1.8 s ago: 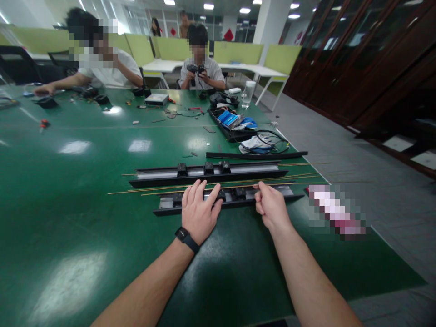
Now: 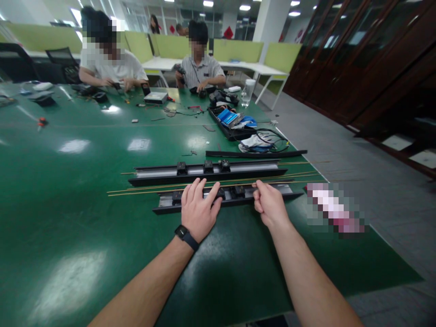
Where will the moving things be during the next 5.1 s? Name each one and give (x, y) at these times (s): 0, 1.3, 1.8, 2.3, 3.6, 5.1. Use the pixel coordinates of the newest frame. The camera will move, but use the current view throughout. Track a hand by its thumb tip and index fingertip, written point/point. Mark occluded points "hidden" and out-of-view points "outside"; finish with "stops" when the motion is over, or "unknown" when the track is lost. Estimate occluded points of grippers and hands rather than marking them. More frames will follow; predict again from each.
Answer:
thin brass rod: (225, 186) (210, 187) (207, 187) (205, 187) (206, 188) (210, 188)

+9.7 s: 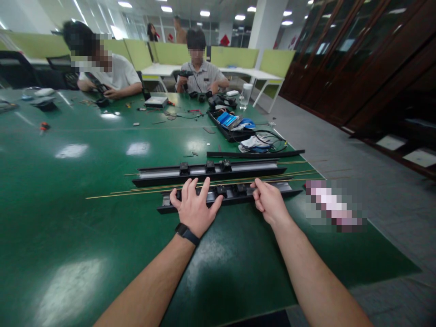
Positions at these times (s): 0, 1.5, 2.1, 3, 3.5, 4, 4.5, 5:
left hand: (219, 195)/(209, 179) (219, 195)/(211, 180) (219, 196)/(218, 181) (219, 197)/(222, 184) stops

